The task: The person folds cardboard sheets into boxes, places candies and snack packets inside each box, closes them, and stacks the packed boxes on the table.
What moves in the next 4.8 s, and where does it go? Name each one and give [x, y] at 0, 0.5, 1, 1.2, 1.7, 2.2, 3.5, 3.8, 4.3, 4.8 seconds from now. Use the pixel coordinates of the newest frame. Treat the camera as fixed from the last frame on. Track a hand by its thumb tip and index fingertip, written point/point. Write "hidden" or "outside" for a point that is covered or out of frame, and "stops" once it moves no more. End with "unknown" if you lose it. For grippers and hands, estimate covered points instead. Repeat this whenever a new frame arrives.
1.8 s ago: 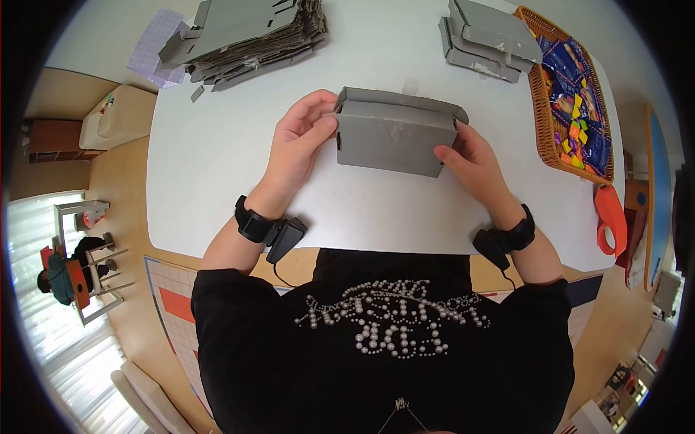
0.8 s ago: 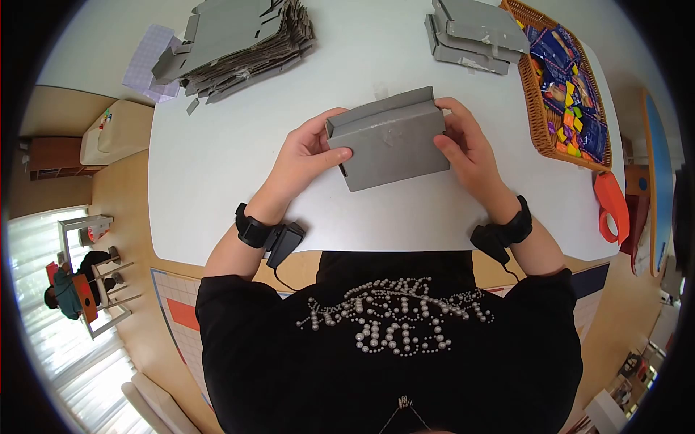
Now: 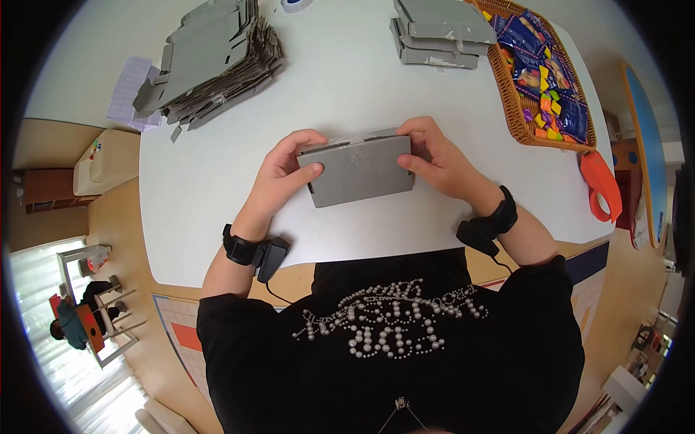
gray cardboard box: [358, 170] [352, 197] [352, 201] [355, 202] [346, 166] [367, 177] [482, 174] stops
red tape dispenser: [601, 186] [601, 186] [601, 186] [601, 186] [601, 184] [610, 198] [520, 223] [519, 222] [514, 218] [512, 215]
left hand: [323, 167]/[326, 140] [327, 176]/[340, 163] [323, 175]/[336, 163] [323, 173]/[333, 162] [311, 152]/[320, 133] [329, 173]/[333, 148] [456, 202]/[475, 191] [457, 202]/[476, 191] stops
right hand: [400, 161]/[399, 135] [394, 190]/[368, 160] [391, 195]/[363, 187] [398, 198]/[371, 186] [605, 202]/[620, 178] [615, 222]/[624, 197] [531, 263]/[545, 223] [530, 262]/[546, 224] [524, 259]/[540, 220] [523, 256]/[539, 219]

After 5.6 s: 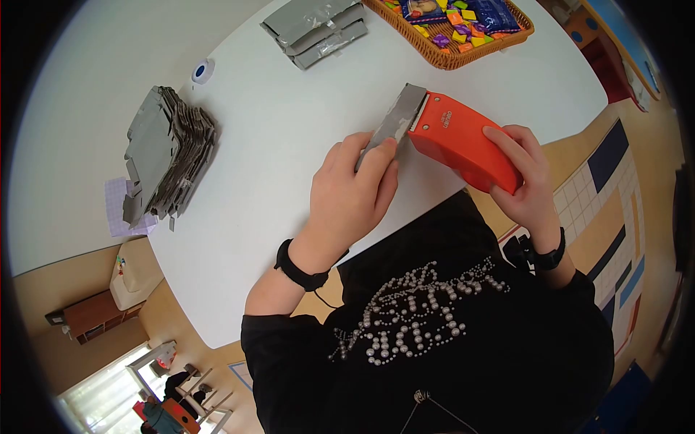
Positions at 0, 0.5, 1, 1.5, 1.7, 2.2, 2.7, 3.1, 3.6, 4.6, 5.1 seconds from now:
gray cardboard box: [391, 126] [388, 126] [387, 127] [378, 134] [372, 135] [372, 135] [378, 132] [383, 131] [384, 126] [370, 144] [339, 104]
red tape dispenser: [465, 142] [458, 151] [462, 142] [450, 137] [446, 137] [445, 135] [563, 78] [564, 59] stops
right hand: [496, 179]/[488, 132] [487, 185]/[476, 140] [489, 180]/[487, 132] [472, 174]/[470, 128] [468, 173]/[466, 127] [472, 170]/[466, 125] [571, 99]/[579, 70] [566, 65]/[575, 48] [468, 84]/[451, 50] [375, 144]/[359, 119] [337, 89]/[322, 72]

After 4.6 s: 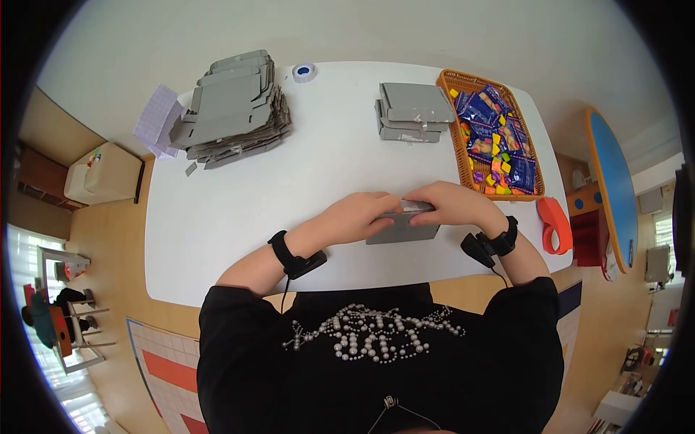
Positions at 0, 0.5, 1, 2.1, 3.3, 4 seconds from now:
gray cardboard box: [403, 222] [414, 191] [409, 93] [416, 90] stops
gray foldable cardboard box: [226, 103] [226, 103] [226, 103] [226, 103] [339, 192] [338, 196]
left hand: [391, 224]/[397, 213] [385, 213]/[397, 190] outside [264, 180]/[266, 166] [342, 251]/[341, 222] [289, 367]/[288, 370]
right hand: [413, 226]/[408, 204] [426, 188]/[420, 169] [423, 100]/[423, 82] [399, 207]/[397, 207] [414, 189]/[407, 189] [414, 188]/[408, 188]

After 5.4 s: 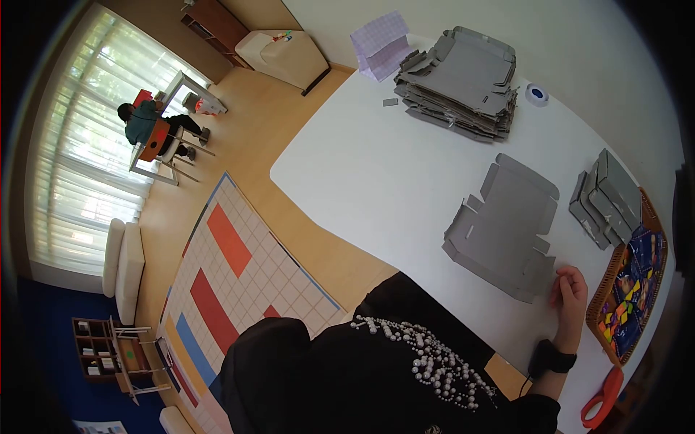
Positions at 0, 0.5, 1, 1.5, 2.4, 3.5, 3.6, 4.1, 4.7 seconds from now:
gray foldable cardboard box: [505, 230] [505, 230] [505, 230] [505, 230] [511, 225] [506, 233] [510, 229] [515, 230] [525, 229]
left hand: [319, 330]/[319, 330] [323, 326]/[323, 325] [353, 311]/[352, 309] [467, 215]/[448, 220] [483, 199]/[500, 186] [489, 196]/[502, 194] [487, 196]/[501, 191] [488, 196]/[503, 198] [491, 214]/[511, 204]
right hand: [563, 275]/[559, 271] [563, 274]/[558, 272] [561, 275]/[557, 271] [557, 277]/[552, 271] [627, 303]/[635, 301] [628, 297]/[639, 289] [611, 287]/[624, 277] [516, 290]/[527, 268] [524, 282]/[532, 265]

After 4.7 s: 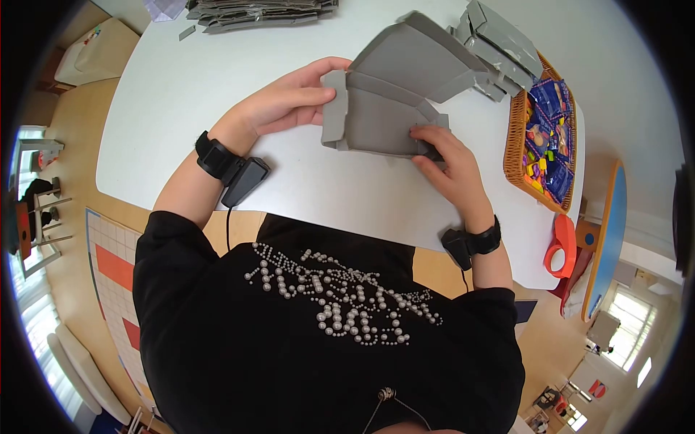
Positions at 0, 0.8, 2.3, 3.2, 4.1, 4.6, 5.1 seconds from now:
gray foldable cardboard box: [391, 100] [387, 94] [379, 104] [362, 102] [386, 118] [381, 115] [376, 110]
blue snack packet: hidden hidden [538, 135] [545, 137] [418, 149] [400, 141] [384, 131]
left hand: [335, 90]/[360, 73] [330, 110]/[353, 82] [338, 100]/[354, 80] [342, 98]/[351, 83] [355, 113]/[366, 89] [357, 118]/[367, 89] [353, 114]/[361, 85]
right hand: [416, 159]/[418, 137] [424, 150]/[466, 109] [441, 147]/[448, 119] [529, 139]/[544, 139] [451, 153]/[449, 143] [427, 159]/[425, 147] [540, 142]/[544, 135]

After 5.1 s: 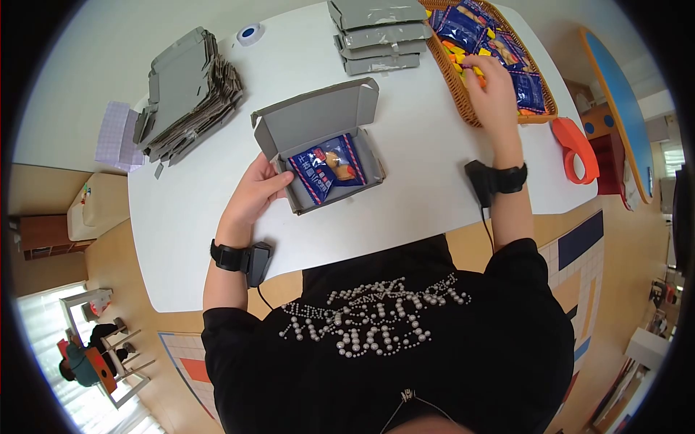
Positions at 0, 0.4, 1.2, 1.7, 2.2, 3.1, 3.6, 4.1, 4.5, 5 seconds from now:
gray foldable cardboard box: [323, 148] [322, 147] [324, 150] [321, 148] [316, 153] [304, 141] [312, 149] [312, 157] [315, 164] [303, 154]
orange wrapped candy: hidden [478, 81] [484, 65] [472, 91] [414, 124] [259, 197] [259, 197] [259, 197] [259, 197] hidden
green wrapped candy: hidden hidden hidden hidden [405, 135] [255, 183] [255, 183] [255, 183] [255, 183] hidden
left hand: [292, 171]/[291, 141] [291, 172]/[290, 142] [290, 170]/[294, 142] [291, 172]/[294, 145] [286, 169]/[294, 147] [264, 152]/[283, 144] [249, 146]/[279, 139] [256, 148]/[280, 143] [258, 150]/[283, 145] [247, 147]/[278, 158]
right hand: [467, 74]/[466, 64] [479, 85]/[482, 75] [490, 65]/[483, 48] [476, 94]/[477, 85] [425, 127]/[421, 113] [365, 113]/[366, 80] [368, 116]/[361, 101] [365, 130]/[353, 105] [363, 142]/[352, 121] [346, 178]/[336, 135]

